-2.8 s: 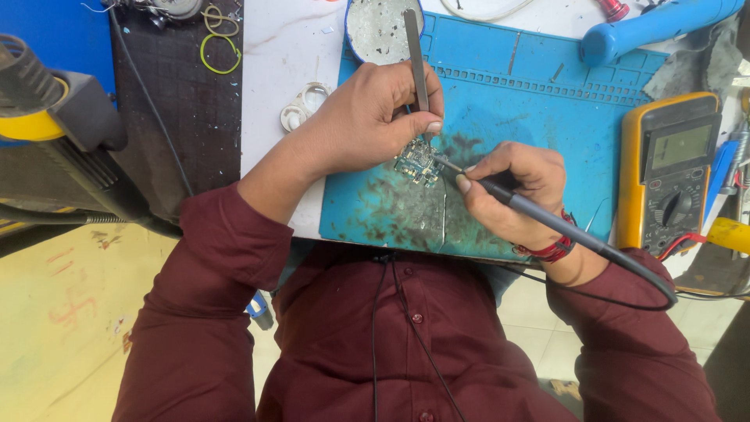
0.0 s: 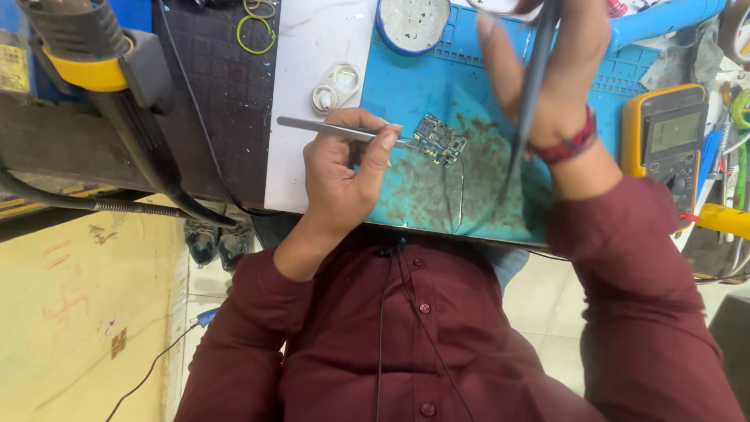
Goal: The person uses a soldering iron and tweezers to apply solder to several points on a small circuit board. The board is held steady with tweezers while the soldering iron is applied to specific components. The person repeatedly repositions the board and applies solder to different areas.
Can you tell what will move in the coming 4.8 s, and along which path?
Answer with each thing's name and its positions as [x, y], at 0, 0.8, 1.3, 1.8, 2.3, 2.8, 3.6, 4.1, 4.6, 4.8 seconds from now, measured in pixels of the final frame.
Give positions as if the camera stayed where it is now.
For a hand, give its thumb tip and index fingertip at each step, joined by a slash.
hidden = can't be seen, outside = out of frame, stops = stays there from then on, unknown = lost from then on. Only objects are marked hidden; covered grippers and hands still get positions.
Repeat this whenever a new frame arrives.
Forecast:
grey soldering iron: hidden [485, 166] [537, 178] [529, 182] stops
metal tweezers: [346, 132] [336, 129] [374, 139] stops
left hand: [389, 135]/[380, 127] [382, 127]/[370, 114] [416, 135]/[418, 123] stops

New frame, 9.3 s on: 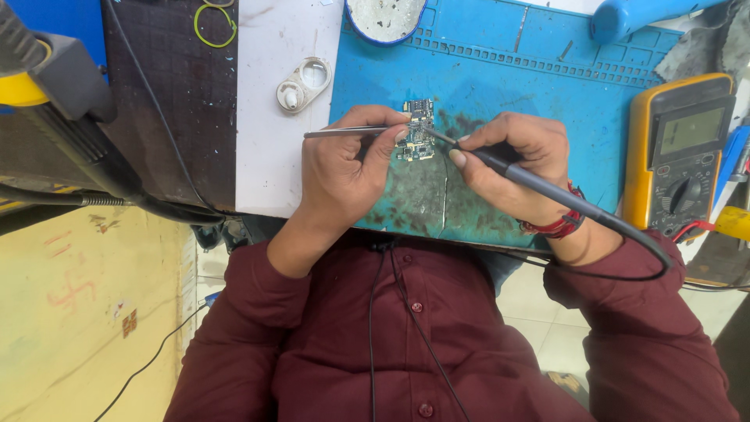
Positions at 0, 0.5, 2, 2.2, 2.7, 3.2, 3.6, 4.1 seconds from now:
small circuit board: [417, 129] [417, 130] [428, 137] stops
right hand: [460, 154]/[471, 148] [459, 155]/[470, 148] [486, 132]/[503, 107] [471, 147]/[485, 140] [468, 154]/[484, 151] stops

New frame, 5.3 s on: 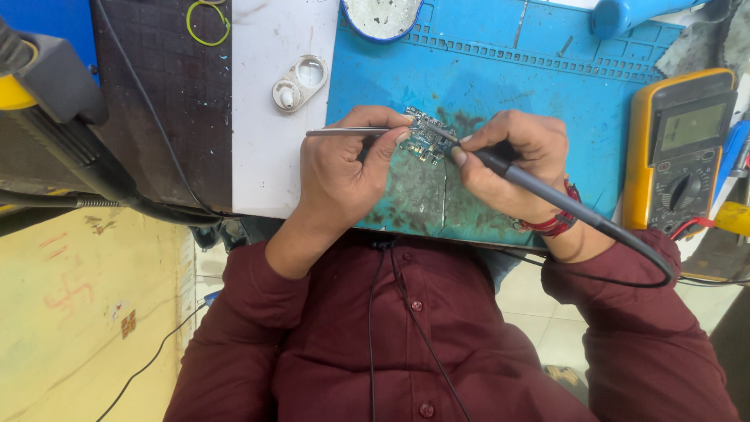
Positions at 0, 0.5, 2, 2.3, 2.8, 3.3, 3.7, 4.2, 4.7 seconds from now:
grey soldering iron: [519, 177] [521, 175] [524, 177] [521, 177] [520, 177] [520, 177] [519, 179] [518, 176] [481, 159]
right hand: [461, 151]/[475, 146] [460, 151]/[476, 145] [465, 149]/[478, 145] [463, 150]/[475, 144] [462, 150]/[474, 145] [460, 151]/[474, 146] [461, 153]/[471, 146] [460, 151]/[473, 144] [426, 165]/[454, 106]

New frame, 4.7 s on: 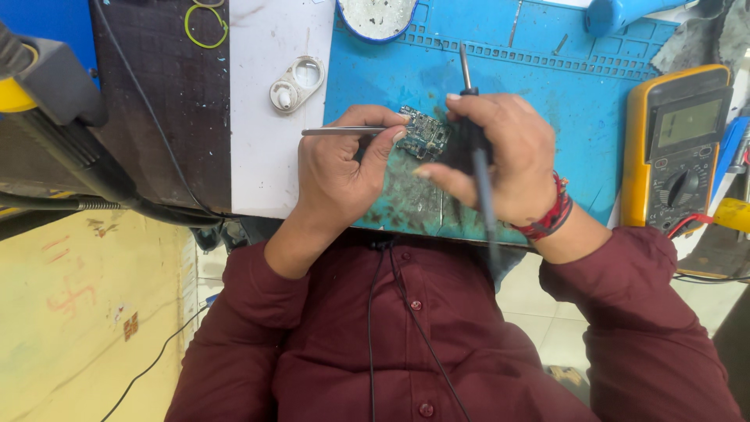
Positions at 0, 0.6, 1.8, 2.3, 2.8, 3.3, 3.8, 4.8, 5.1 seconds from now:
grey soldering iron: [479, 158] [471, 158] [520, 167] [515, 180] stops
right hand: [425, 164]/[452, 105] [453, 137]/[448, 101] [473, 135]/[481, 124] [460, 154]/[475, 149] stops

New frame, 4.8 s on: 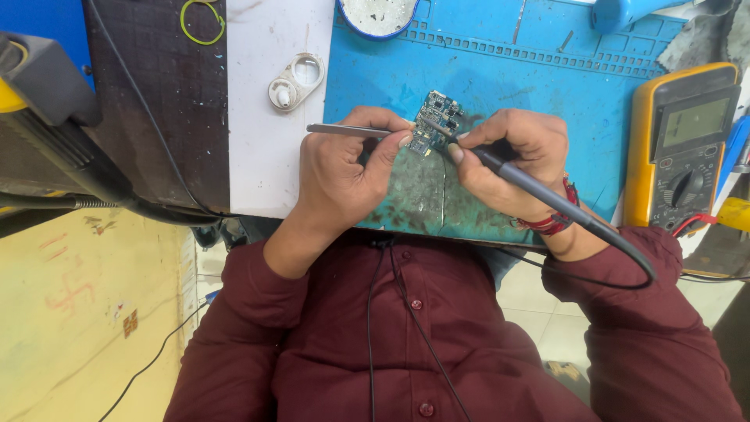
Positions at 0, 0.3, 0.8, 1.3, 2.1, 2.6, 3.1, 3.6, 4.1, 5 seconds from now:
grey soldering iron: [513, 176] [512, 176] [512, 174] [466, 148] [465, 139] [506, 145] [502, 151] [487, 170] [513, 175] [504, 187]
metal tweezers: [359, 131] [359, 131] [357, 131] [344, 133] [341, 112] [357, 89] [374, 106] [367, 111] [368, 112] [370, 118]
small circuit board: [434, 123] [434, 123] [432, 121] [431, 125] [428, 102] [432, 101] [434, 110] [430, 117] stops
left hand: [406, 130]/[400, 126] [406, 130]/[400, 125] [406, 129]/[400, 126] [395, 135]/[396, 123] [384, 111]/[382, 101] [402, 93]/[403, 83] [411, 104]/[412, 94] [406, 108]/[406, 100] [409, 111]/[411, 102] [410, 114]/[411, 107]
right hand: [460, 149]/[474, 144] [458, 150]/[472, 145] [457, 145]/[469, 139] [415, 156]/[458, 92] [455, 115]/[453, 80] [476, 109]/[482, 91] [469, 117]/[478, 92] [449, 131]/[460, 108] [473, 136]/[485, 129] [463, 150]/[474, 149]

